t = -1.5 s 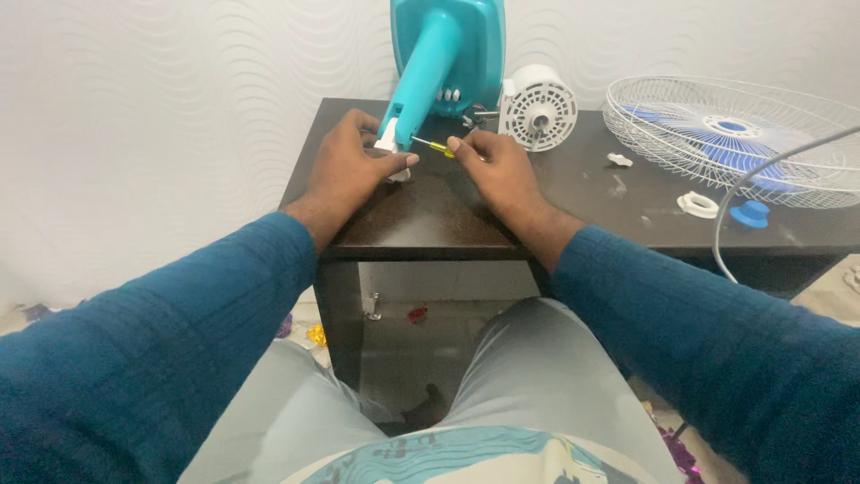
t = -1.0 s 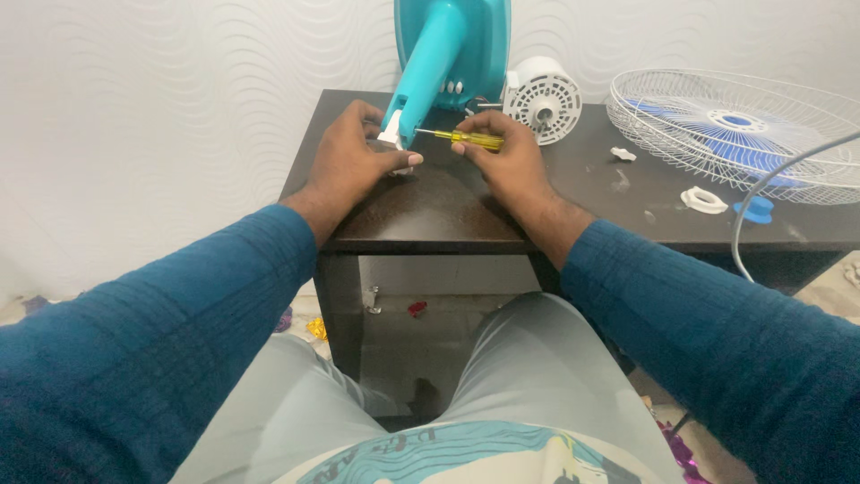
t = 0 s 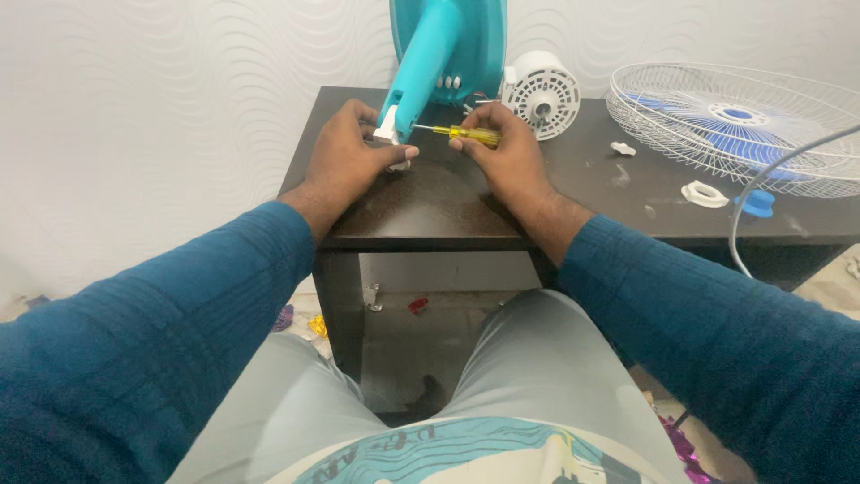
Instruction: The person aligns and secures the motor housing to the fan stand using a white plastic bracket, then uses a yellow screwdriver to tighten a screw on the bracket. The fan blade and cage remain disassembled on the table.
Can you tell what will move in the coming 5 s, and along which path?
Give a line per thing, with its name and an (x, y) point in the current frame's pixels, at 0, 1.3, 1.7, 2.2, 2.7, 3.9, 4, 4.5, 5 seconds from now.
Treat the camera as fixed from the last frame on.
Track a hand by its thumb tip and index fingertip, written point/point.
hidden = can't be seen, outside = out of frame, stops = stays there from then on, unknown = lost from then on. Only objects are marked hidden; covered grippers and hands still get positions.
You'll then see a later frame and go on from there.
right hand: (454, 139)/(469, 131) (452, 135)/(466, 147) (459, 133)/(468, 141) (459, 132)/(469, 140) (456, 136)/(468, 132) (452, 141)/(467, 129) (453, 140)/(468, 130) (455, 140)/(469, 138) (464, 120)/(465, 151)

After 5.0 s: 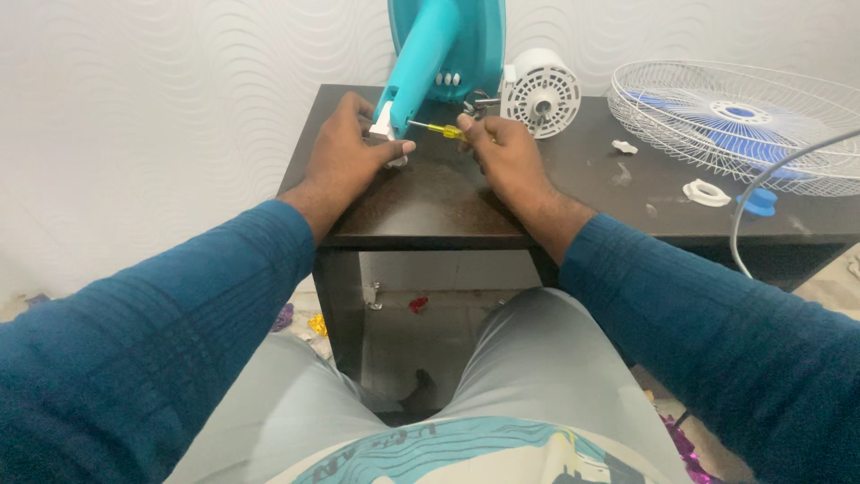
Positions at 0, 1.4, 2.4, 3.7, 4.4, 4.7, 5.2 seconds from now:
right hand: (464, 120)/(465, 151) (461, 129)/(469, 135) (457, 130)/(468, 135) (462, 126)/(469, 163) (463, 126)/(471, 162) (456, 139)/(477, 126) (461, 131)/(473, 150)

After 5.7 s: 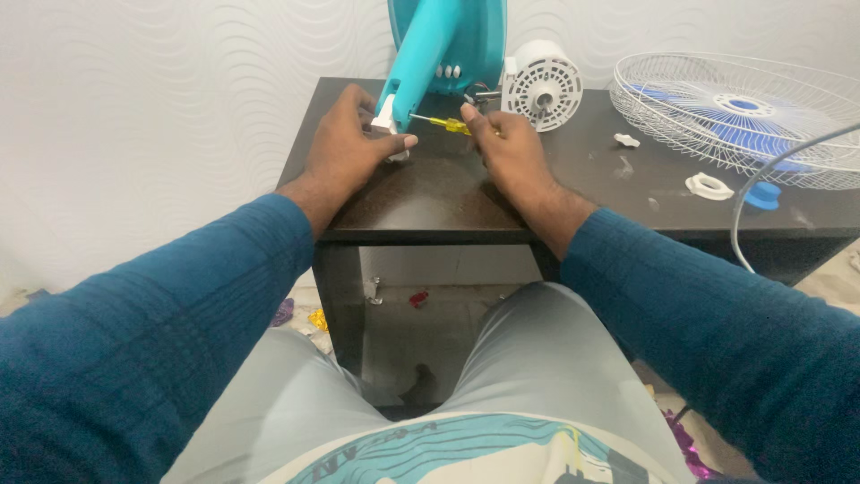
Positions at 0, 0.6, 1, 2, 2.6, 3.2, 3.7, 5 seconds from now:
right hand: (466, 116)/(476, 149) (459, 122)/(476, 119) (462, 115)/(476, 141) (458, 128)/(479, 120) (463, 119)/(479, 133) (461, 121)/(480, 123) (464, 118)/(472, 133) (452, 132)/(469, 119)

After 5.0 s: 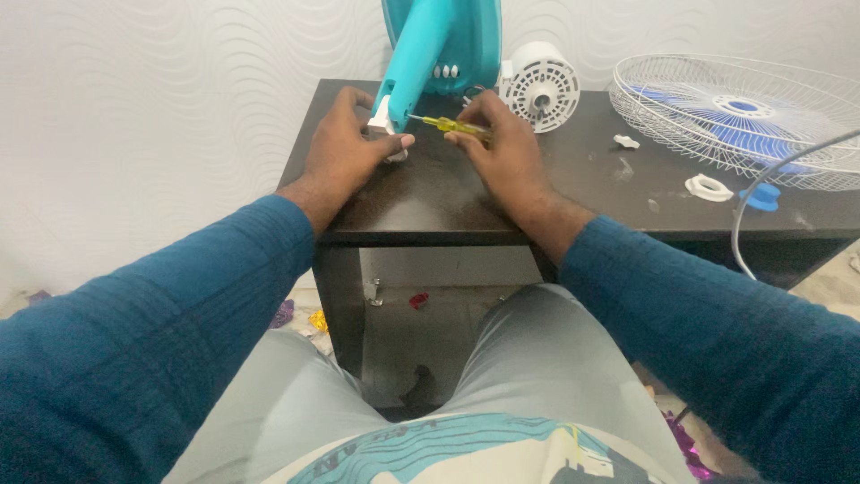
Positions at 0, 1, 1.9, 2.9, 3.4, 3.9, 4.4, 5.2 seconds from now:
right hand: (449, 134)/(467, 121) (453, 128)/(467, 159) (447, 130)/(468, 122) (459, 114)/(468, 147) (457, 123)/(475, 129) (457, 121)/(470, 141) (460, 119)/(470, 141) (455, 139)/(475, 122)

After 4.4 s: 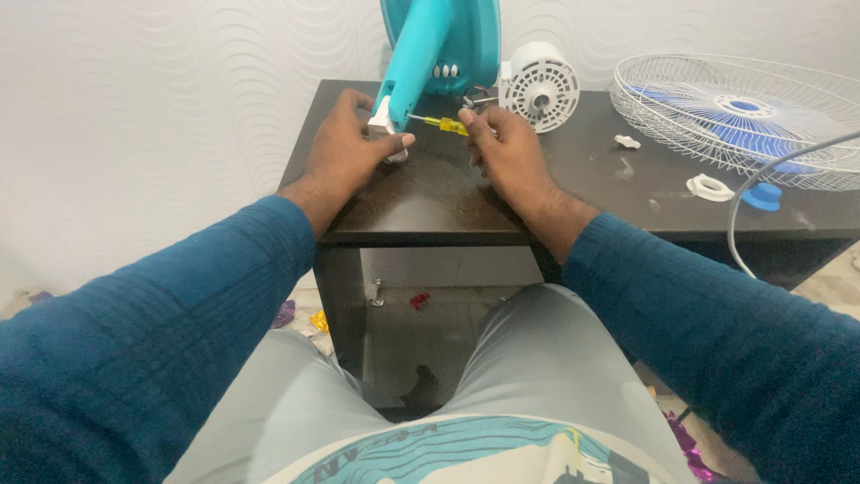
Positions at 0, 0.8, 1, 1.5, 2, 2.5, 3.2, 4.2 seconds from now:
right hand: (463, 119)/(472, 140) (457, 139)/(477, 121) (458, 137)/(477, 120) (455, 133)/(473, 136) (457, 133)/(472, 126) (459, 128)/(472, 142) (462, 115)/(469, 146) (457, 141)/(473, 131)

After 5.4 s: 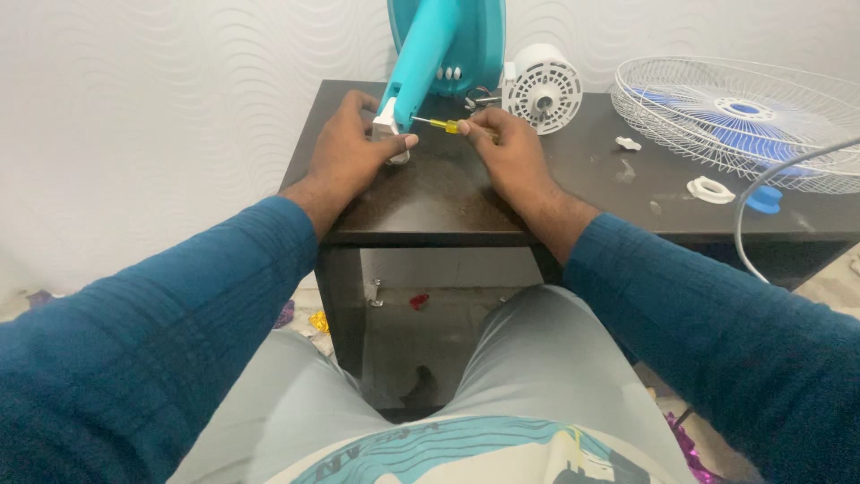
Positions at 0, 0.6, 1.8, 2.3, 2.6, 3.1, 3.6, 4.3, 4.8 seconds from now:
right hand: (463, 127)/(470, 133) (465, 121)/(469, 134) (461, 133)/(468, 122) (466, 120)/(468, 134) (463, 127)/(469, 109) (467, 117)/(473, 141) (462, 132)/(468, 116) (471, 116)/(474, 147) (463, 132)/(467, 120)

